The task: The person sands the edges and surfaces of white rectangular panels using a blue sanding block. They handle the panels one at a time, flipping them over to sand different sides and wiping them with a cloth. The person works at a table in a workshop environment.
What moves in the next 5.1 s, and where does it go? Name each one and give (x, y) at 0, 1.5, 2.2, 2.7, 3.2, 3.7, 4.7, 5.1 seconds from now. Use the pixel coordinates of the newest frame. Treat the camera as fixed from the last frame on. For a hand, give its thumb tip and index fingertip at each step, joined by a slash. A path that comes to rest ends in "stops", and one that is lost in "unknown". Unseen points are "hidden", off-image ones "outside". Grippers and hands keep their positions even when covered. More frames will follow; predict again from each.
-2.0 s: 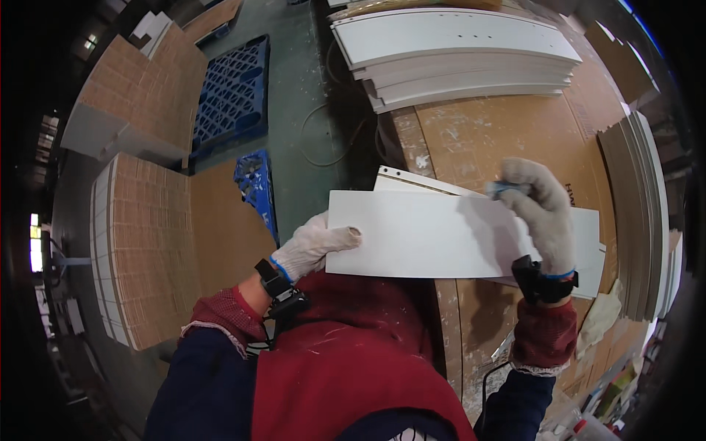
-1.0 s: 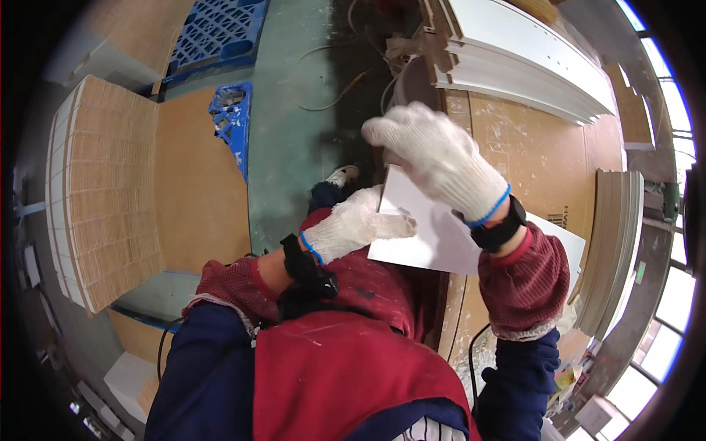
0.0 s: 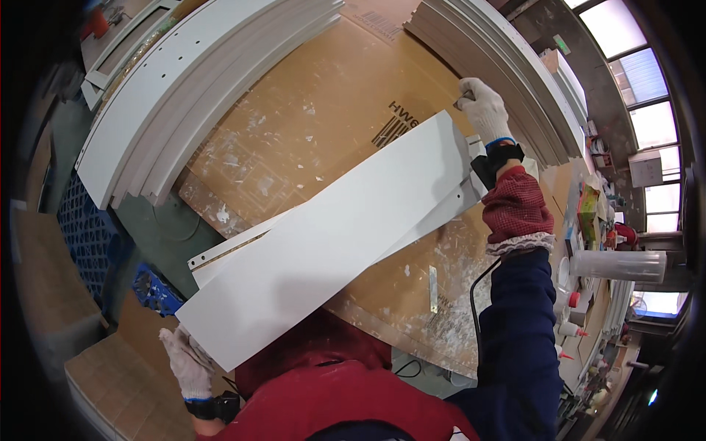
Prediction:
white panel with groove and holes: (336, 234) (328, 225) (357, 282) (329, 253) (308, 272) (258, 174) (150, 109) (165, 65)
blue sanding block: (464, 97) (486, 253) stops
left hand: (158, 333)/(189, 324) (204, 317)/(217, 292) (214, 380)/(199, 374) (185, 339)/(175, 314) (204, 356)/(203, 359) (175, 318)/(173, 296) (79, 248)/(86, 228) (66, 178)/(75, 165)
right hand: (462, 103)/(465, 89) (405, 234)/(439, 188) (469, 253)/(433, 227) (382, 271)/(369, 244) (363, 274)/(350, 257) (338, 263)/(319, 230) (329, 319)/(319, 311) (334, 315)/(323, 307)

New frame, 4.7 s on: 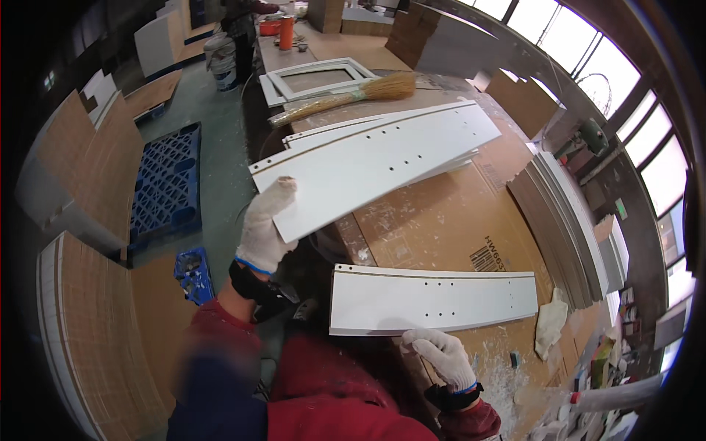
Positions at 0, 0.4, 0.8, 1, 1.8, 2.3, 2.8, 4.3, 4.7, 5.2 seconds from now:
white panel with groove and holes: (386, 158) (388, 137) (392, 132) (389, 128) (398, 128) stops
white panel with groove and holes: (439, 300) (439, 300) (439, 300) (439, 300) (442, 302) (455, 299) (458, 301) (433, 307) (432, 313) (426, 318)
thin metal scraper blade: (475, 368) (475, 368) (475, 368) (475, 368) (475, 368) (475, 368) (469, 361) (527, 274) (510, 273) (480, 272)
left hand: (286, 184)/(296, 179) (284, 135)/(292, 134) (302, 130)/(309, 133) (295, 115)/(296, 141) (343, 295)/(327, 284) (339, 305)/(332, 254) (350, 330)/(368, 274) (300, 314)/(297, 297) (298, 319)/(294, 298) (283, 321)/(284, 307)
right hand: (417, 344)/(406, 340) (414, 348)/(404, 343) (423, 343)/(413, 338) (441, 344)/(431, 339) (367, 378)/(367, 353) (506, 362)/(513, 358) (454, 372)/(467, 364) (525, 291)/(527, 287) (479, 280)/(478, 275) (487, 282)/(484, 277)

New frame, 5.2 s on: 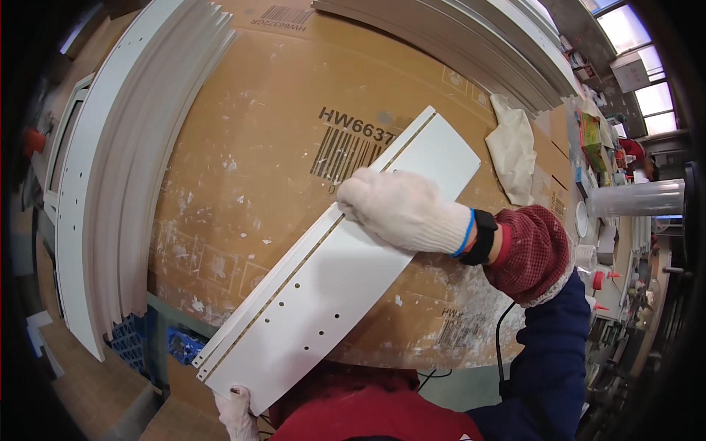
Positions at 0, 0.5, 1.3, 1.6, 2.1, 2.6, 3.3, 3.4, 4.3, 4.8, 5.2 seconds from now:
white panel with groove and holes: (336, 270) (330, 284) (287, 344) (288, 335) (289, 329) (265, 363) (273, 363) (281, 354) (316, 287) (324, 258) (317, 256)
thin metal scraper blade: (340, 207) (424, 122) (255, 251) (410, 129) (395, 131) (230, 309) (313, 272) (311, 281) (249, 377) (327, 276) (405, 172)
left hand: (235, 384)/(224, 369) (243, 375)/(224, 358) (253, 393)/(223, 351) (265, 393)/(225, 351) (267, 396)/(227, 357) (263, 398)/(217, 356) (278, 401)/(227, 361) (283, 396)/(229, 357) (237, 372)/(208, 344) (228, 377)/(206, 357) (225, 385)/(209, 370)
right hand: (372, 191)/(362, 186) (430, 117)/(438, 114) (277, 227)/(286, 210) (416, 120)/(425, 114) (405, 126)/(416, 115) (255, 283)/(265, 275) (332, 251)/(344, 231) (333, 263)/(344, 244) (272, 367)/(272, 362) (499, 135)/(503, 129) (414, 175)/(414, 172)

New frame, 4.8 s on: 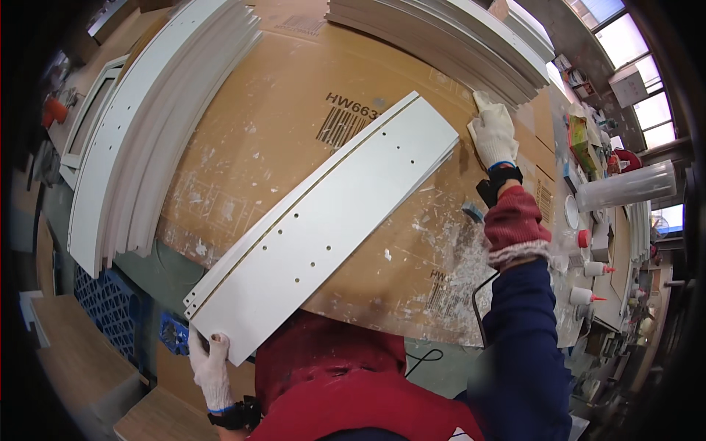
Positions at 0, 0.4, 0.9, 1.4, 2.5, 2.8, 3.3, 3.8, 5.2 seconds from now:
white panel with groove and holes: (320, 226) (314, 228) (313, 225) (317, 225) (330, 267) (316, 293) (306, 301) (304, 292) (321, 256)
thin metal scraper blade: (322, 211) (386, 137) (436, 131) (469, 121) (383, 113) (274, 244) (334, 213) (291, 324) (313, 178)
left hand: (216, 335)/(198, 315) (212, 344)/(198, 329) (212, 341)/(201, 329) (215, 338)/(202, 324) (264, 362)/(265, 351) (285, 369)/(295, 359) (261, 371)/(286, 335) (244, 355)/(281, 339) (280, 373)/(292, 361)
right hand: (474, 117)/(477, 113) (398, 146)/(398, 144) (439, 140)/(442, 134) (468, 119)/(470, 121) (390, 117)/(394, 109) (297, 249)/(292, 245) (347, 216)/(348, 205) (314, 328)/(302, 317) (326, 175)/(323, 171)

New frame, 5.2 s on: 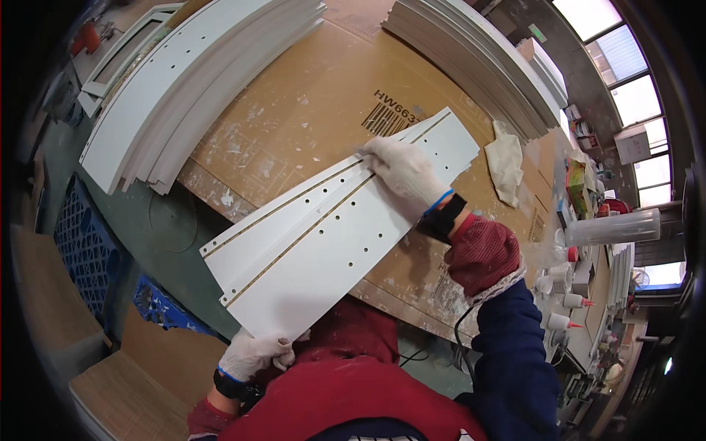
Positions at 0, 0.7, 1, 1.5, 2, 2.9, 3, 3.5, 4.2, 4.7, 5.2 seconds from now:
white panel with groove and holes: (351, 229) (360, 218) (360, 213) (360, 214) (360, 227) (358, 228) (353, 232) (358, 218) (342, 195) (328, 176) (318, 177)
blue sanding block: (481, 222) (481, 222) (479, 224) (472, 119) (460, 103) (459, 104) (455, 99) (469, 171) (549, 301) (544, 285) (551, 288)
thin metal scraper blade: (362, 157) (447, 220) (447, 232) stops
left hand: (286, 341)/(297, 331) (269, 331)/(276, 327) (267, 320)/(277, 319) (270, 324)/(278, 319) (268, 336)/(274, 339) (273, 339)/(280, 340) (274, 333)/(284, 334) (271, 322)/(282, 324) (244, 307)/(256, 306) (233, 302)/(246, 297) (223, 300)/(235, 294)
right hand: (373, 157)/(369, 154) (456, 230)/(458, 224) (481, 229)/(491, 218) (482, 116)/(482, 113) (464, 95)/(465, 99) (460, 97)/(461, 96) (460, 92)/(458, 91) (474, 176)/(471, 166) (548, 301)/(552, 299) (542, 288)/(548, 282) (555, 290)/(554, 287)

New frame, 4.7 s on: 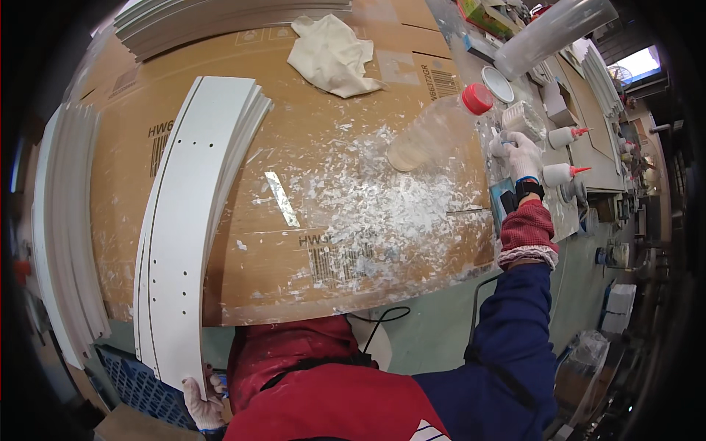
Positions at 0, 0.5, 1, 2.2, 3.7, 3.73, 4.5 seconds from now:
white panel with groove and holes: (180, 226) (179, 231) (176, 232) (212, 244) (168, 331) (167, 331) (169, 340)
blue sanding block: (506, 142) (518, 140) (531, 162) (221, 57) (140, 381) stops
left hand: (183, 377)/(196, 364) (180, 378)/(192, 364) (179, 376)/(192, 361) (207, 380)/(224, 371) (195, 374)/(212, 371) stops
right hand: (506, 147)/(510, 136) (524, 141)/(522, 137) (537, 164)/(533, 157) (219, 49)/(230, 46) (142, 383)/(134, 374) (143, 383)/(134, 374) (146, 383)/(140, 374)

